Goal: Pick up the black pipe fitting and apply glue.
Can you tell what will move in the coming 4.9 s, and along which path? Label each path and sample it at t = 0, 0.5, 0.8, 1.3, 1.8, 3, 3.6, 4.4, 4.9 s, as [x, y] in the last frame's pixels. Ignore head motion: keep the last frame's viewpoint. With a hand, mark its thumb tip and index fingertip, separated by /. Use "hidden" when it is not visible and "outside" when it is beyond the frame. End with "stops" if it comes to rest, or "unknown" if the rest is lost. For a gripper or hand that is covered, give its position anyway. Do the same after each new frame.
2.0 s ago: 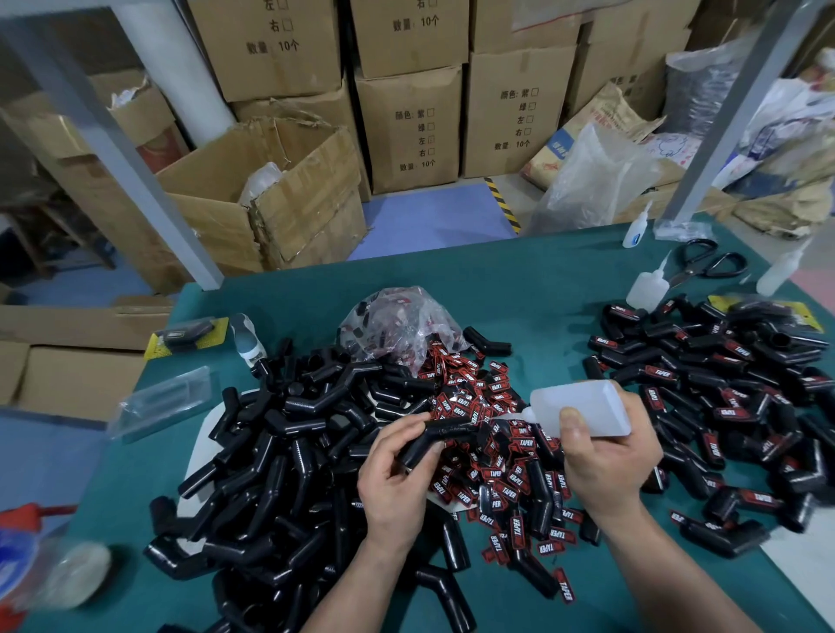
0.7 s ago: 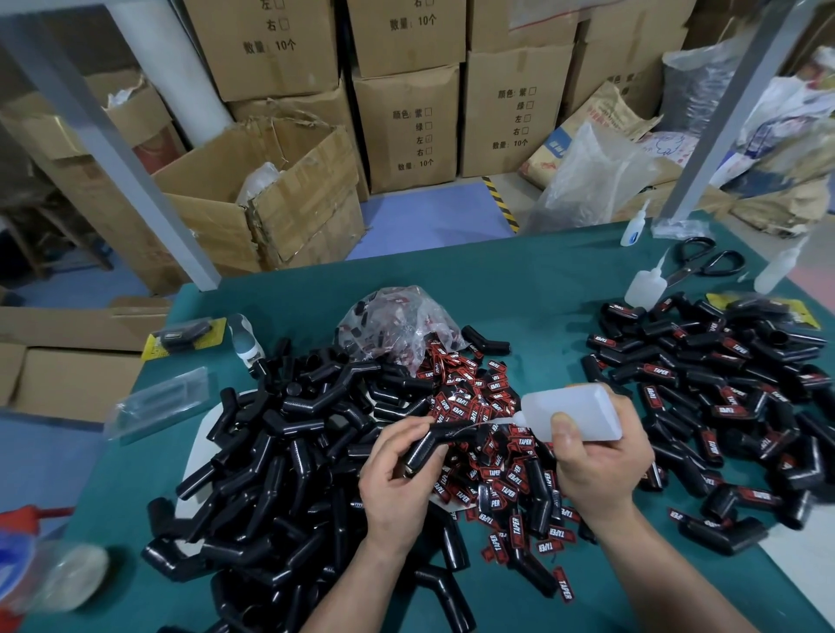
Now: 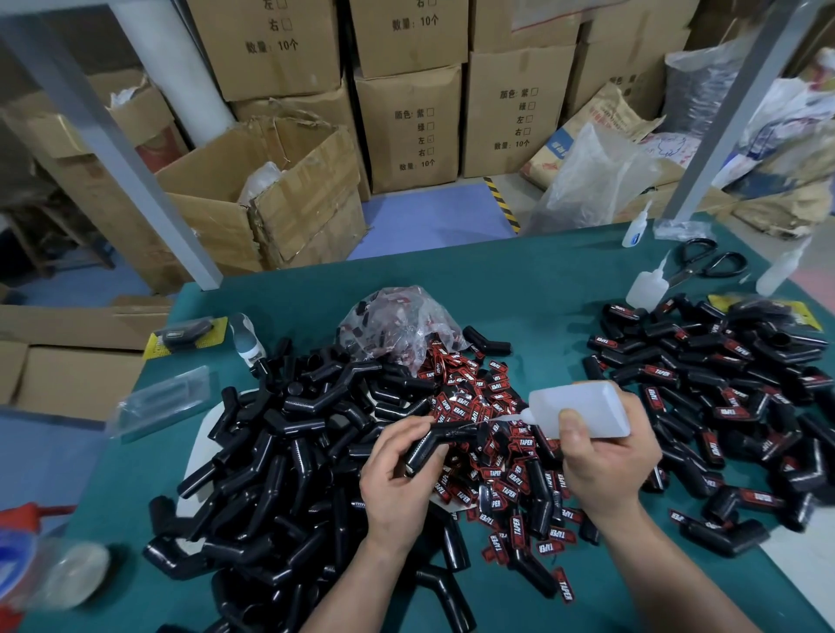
right hand: [577, 408]/[584, 398] [562, 412]/[568, 400] [564, 412]/[569, 401] [562, 415]/[570, 410] [566, 413]/[572, 402] [560, 412]/[567, 402] [570, 409]/[575, 400] stops

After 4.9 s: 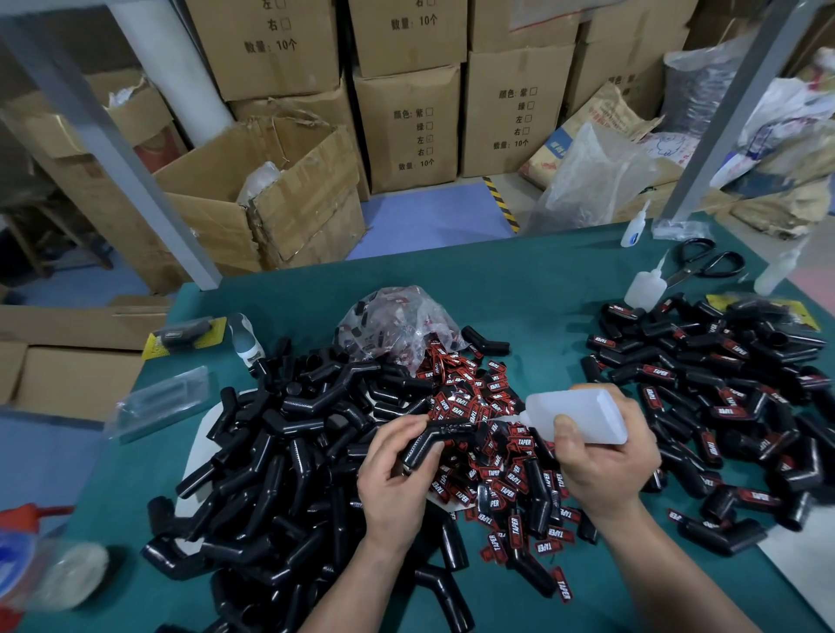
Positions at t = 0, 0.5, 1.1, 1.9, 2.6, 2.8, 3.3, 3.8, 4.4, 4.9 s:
white squeeze glue bottle: [574, 418] [572, 417] [573, 416] [571, 415] [569, 412] [570, 411] [573, 412] [569, 415] [564, 420] [566, 386]
right hand: [567, 408]/[574, 396] [564, 408]/[572, 396] [567, 406]/[576, 397] [557, 411]/[573, 397] [556, 408]/[571, 397] [559, 408]/[576, 395] [569, 402]/[577, 395] [557, 411]/[568, 398] [559, 410]/[568, 397] [557, 390]/[579, 379]

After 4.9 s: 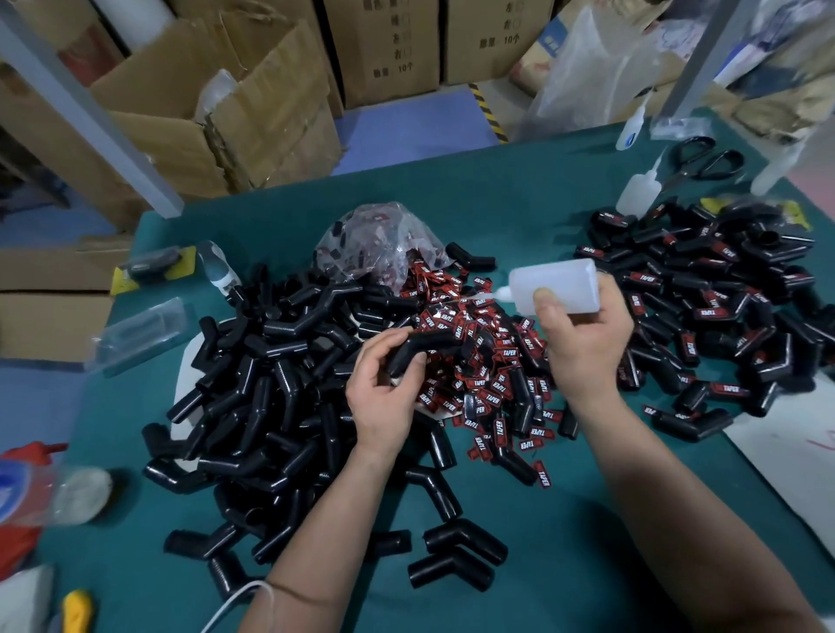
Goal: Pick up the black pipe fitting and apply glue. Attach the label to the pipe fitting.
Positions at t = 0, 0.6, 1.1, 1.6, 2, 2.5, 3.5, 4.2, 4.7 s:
black elbow pipe fitting: [414, 343] [415, 339] [419, 326] [414, 311] stops
white squeeze glue bottle: [552, 288] [528, 299] stops
small red and black label: hidden hidden hidden hidden hidden hidden [452, 287] [433, 308] [432, 311]
left hand: [417, 353]/[405, 330] [419, 346]/[411, 320] [422, 334]/[419, 313] [416, 321]/[411, 307] [417, 322]/[411, 305] [420, 321]/[413, 303] [424, 323]/[418, 295] stops
right hand: [542, 293]/[565, 281] [525, 302]/[532, 283] [521, 306]/[529, 284] [470, 335]/[449, 316] [470, 337]/[469, 336] [473, 340]/[459, 333] [459, 286]/[460, 276] [440, 308]/[439, 303] [437, 308]/[439, 304]

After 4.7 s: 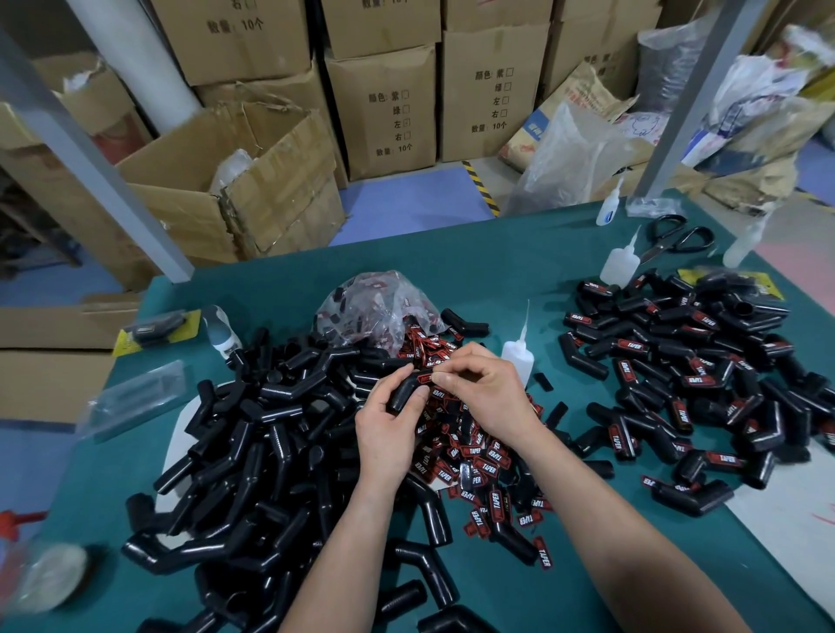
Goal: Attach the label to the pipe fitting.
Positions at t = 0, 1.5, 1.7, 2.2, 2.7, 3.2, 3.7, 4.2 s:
left hand: [424, 388]/[412, 365] [418, 385]/[409, 366] [419, 385]/[408, 367] [419, 385]/[407, 368] [422, 388]/[412, 369] [424, 388]/[414, 375] [421, 392]/[427, 385] [425, 389]/[426, 377]

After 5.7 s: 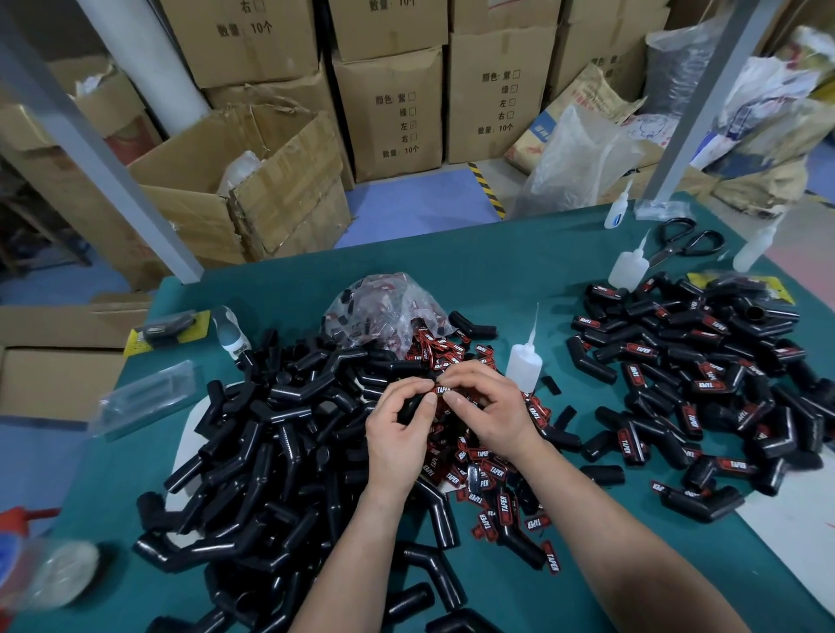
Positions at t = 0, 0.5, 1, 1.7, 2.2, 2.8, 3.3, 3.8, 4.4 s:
black elbow pipe fitting: [420, 397] [420, 396] [420, 395] [420, 396] [424, 396] [433, 397] [433, 385] [433, 390] [437, 394]
right hand: [447, 387]/[441, 378] [448, 386]/[442, 372] [454, 385]/[446, 371] [448, 389]/[444, 381] [452, 386]/[459, 357] [452, 383]/[459, 353] [441, 386]/[439, 375] [438, 393]/[433, 382] [440, 390]/[437, 389]

